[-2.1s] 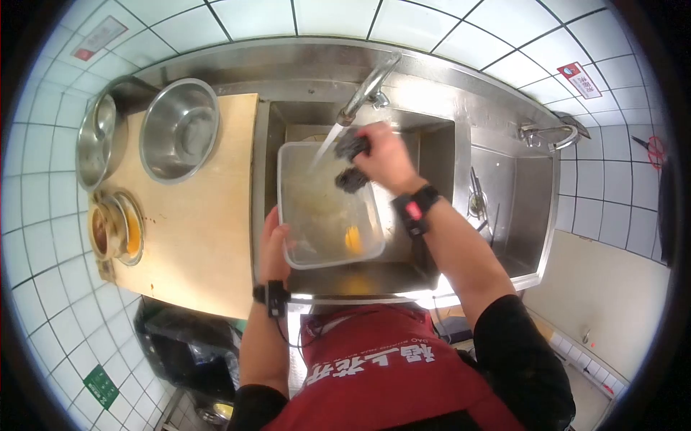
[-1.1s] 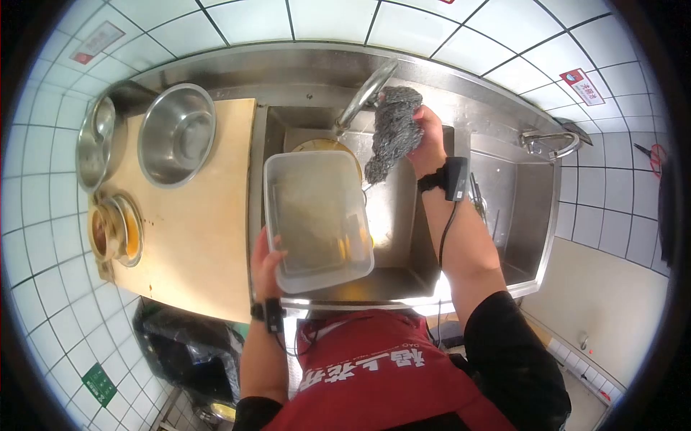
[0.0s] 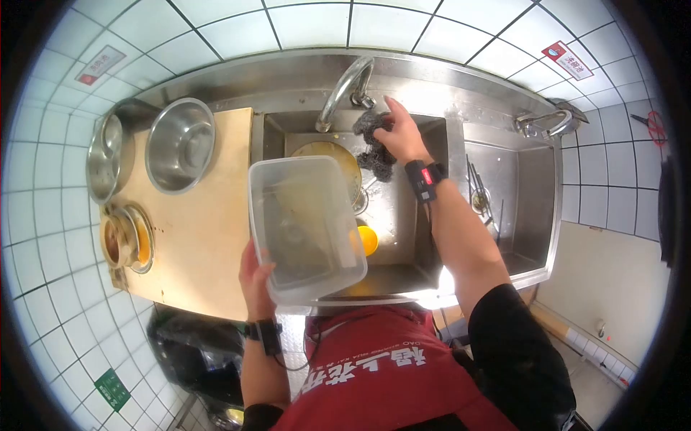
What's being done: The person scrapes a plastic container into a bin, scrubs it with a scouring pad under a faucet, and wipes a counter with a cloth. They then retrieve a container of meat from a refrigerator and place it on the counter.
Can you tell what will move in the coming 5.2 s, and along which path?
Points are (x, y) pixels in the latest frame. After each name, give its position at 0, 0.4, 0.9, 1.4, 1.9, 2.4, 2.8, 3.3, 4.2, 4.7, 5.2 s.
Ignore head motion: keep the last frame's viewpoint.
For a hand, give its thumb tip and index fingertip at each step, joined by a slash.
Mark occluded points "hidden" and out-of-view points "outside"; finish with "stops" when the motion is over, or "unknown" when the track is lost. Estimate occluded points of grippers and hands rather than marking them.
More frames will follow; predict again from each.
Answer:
translucent rectangular plastic container: (307, 227) (290, 213) (259, 197) (237, 199) (223, 241) (244, 311) (235, 371) (196, 416) (268, 343) (243, 278) (240, 230)
left hand: (269, 265)/(256, 238) (276, 263)/(241, 236) (303, 276)/(261, 250) (293, 291)/(253, 279) (270, 314)/(230, 316) (296, 359)/(275, 381) (290, 389)/(268, 419) (255, 417)/outside (283, 380)/(280, 385) (268, 377)/(241, 377) (376, 416)/(373, 421)
right hand: (379, 132)/(388, 100) (349, 214)/(336, 217) (305, 219)/(298, 218) (271, 248)/(264, 246) (349, 239)/(348, 237) (388, 254)/(389, 218) (393, 227)/(386, 223) (375, 263)/(369, 246) (348, 293)/(328, 300) (318, 243)/(301, 250) (305, 223)/(300, 224)

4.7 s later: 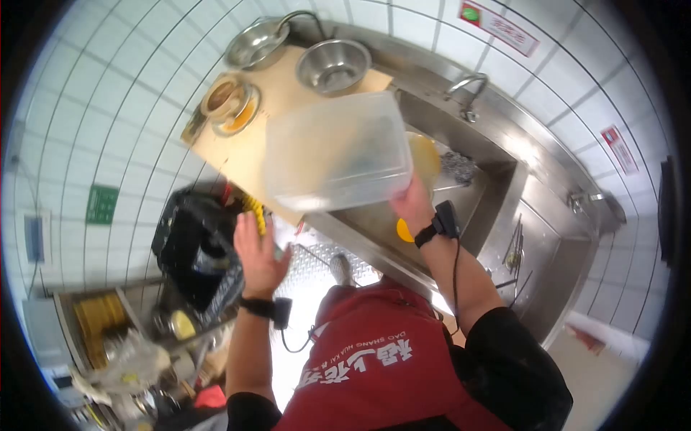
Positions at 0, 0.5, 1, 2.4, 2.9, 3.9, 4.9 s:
translucent rectangular plastic container: (338, 152) (337, 146) (347, 144) outside outside outside outside
white rectangular plastic tub: hidden hidden hidden (132, 405) (132, 405) (132, 405) (145, 429)
left hand: (286, 246)/(271, 221) (308, 402)/(302, 405) (313, 420)/(311, 425) outside outside outside outside
right hand: (407, 159)/(393, 157) (388, 170)/(383, 169) (384, 182)/(385, 182) outside outside (112, 406)/(114, 395) outside/(141, 428)

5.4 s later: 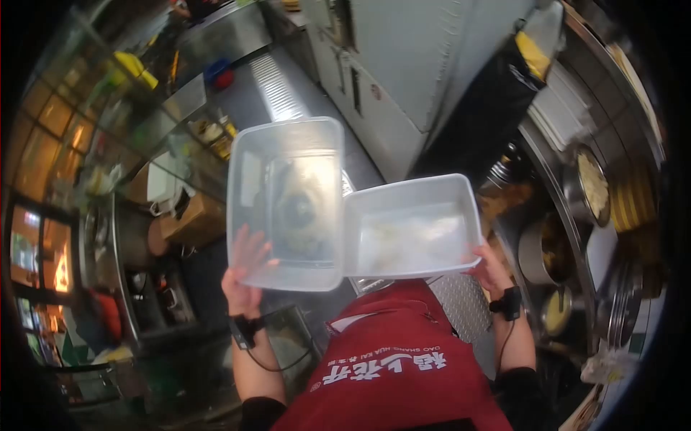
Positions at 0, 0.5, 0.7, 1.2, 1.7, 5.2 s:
translucent rectangular plastic container: (287, 205) (302, 160) (297, 125) (267, 82) (248, 34) outside
white rectangular plastic tub: (411, 226) (322, 193) (308, 152) (283, 107) (260, 57) (235, 13)
left hand: (239, 270)/(246, 229) (245, 157)/(257, 152) (247, 115)/(236, 111) (231, 111)/(231, 114) (215, 53)/(217, 55) (225, 5)/(225, 5)
right hand: (476, 249)/(468, 230) (376, 162)/(369, 150) (357, 112)/(348, 113) (314, 67)/(311, 72) (281, 21)/(281, 29) outside

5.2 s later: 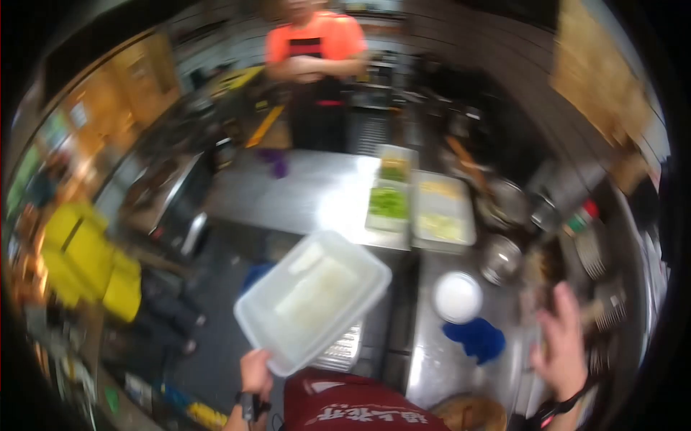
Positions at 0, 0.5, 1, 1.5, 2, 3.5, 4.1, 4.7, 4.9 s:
translucent rectangular plastic container: (313, 300) (290, 306) (268, 313) (247, 318) (184, 323) (206, 162) hidden hidden hidden
white rectangular plastic tub: (313, 304) (291, 311) (269, 317) (248, 322) (184, 327) (191, 196) (147, 182) (157, 146) (161, 146)

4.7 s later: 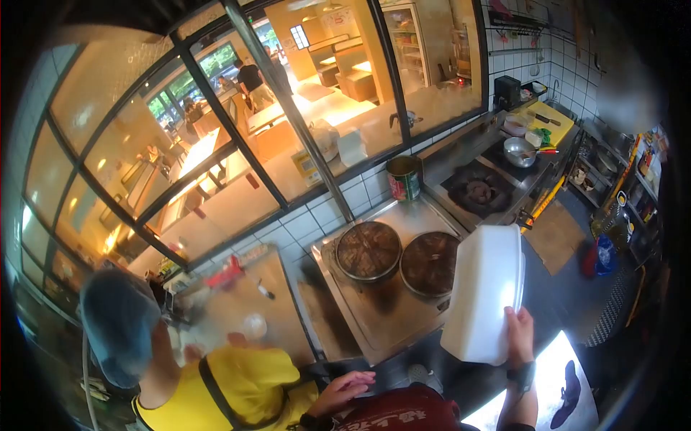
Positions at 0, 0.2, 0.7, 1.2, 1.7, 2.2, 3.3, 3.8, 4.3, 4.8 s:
translucent rectangular plastic container: hidden hidden hidden (588, 238) (627, 226) (612, 170) (613, 137) (591, 113) stops
white rectangular plastic tub: (483, 293) (488, 295) (516, 283) (570, 238) (612, 226) (606, 175) (611, 140) (591, 117) stops
left hand: (364, 388)/(372, 381) (372, 373)/(380, 367) (377, 351)/(385, 348) (485, 267)/(488, 267) (573, 225)/(573, 228) (587, 169)/(582, 170) (597, 143)/(596, 146) (588, 124)/(588, 126) (592, 125)/(590, 131) (581, 141)/(577, 145)
right hand: (509, 309)/(505, 313) (516, 308)/(513, 310) (539, 286)/(537, 290) (582, 244)/(579, 251) (616, 232)/(616, 236) (610, 189)/(616, 195) (622, 148)/(620, 147) (628, 182)/(629, 185) (615, 225)/(614, 230) (623, 212)/(624, 216)

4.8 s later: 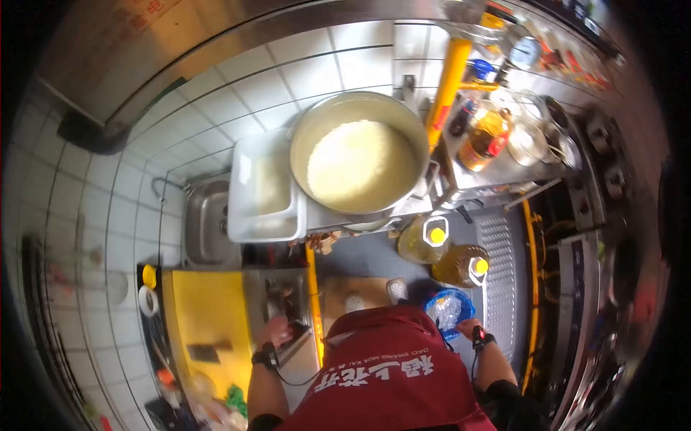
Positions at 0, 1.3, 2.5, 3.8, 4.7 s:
green cloth: (236, 401) (236, 401) (248, 403) (223, 386) (223, 386)
round plastic tub of pale food: (241, 424) (241, 424) (241, 424) outside (178, 316)
left hand: (282, 320)/(284, 318) outside outside outside (187, 327)/(182, 331)
right hand: (454, 331)/(458, 327) (400, 303)/(400, 303) (249, 411)/(244, 411) (225, 393)/(208, 381) (164, 279)/(168, 287)

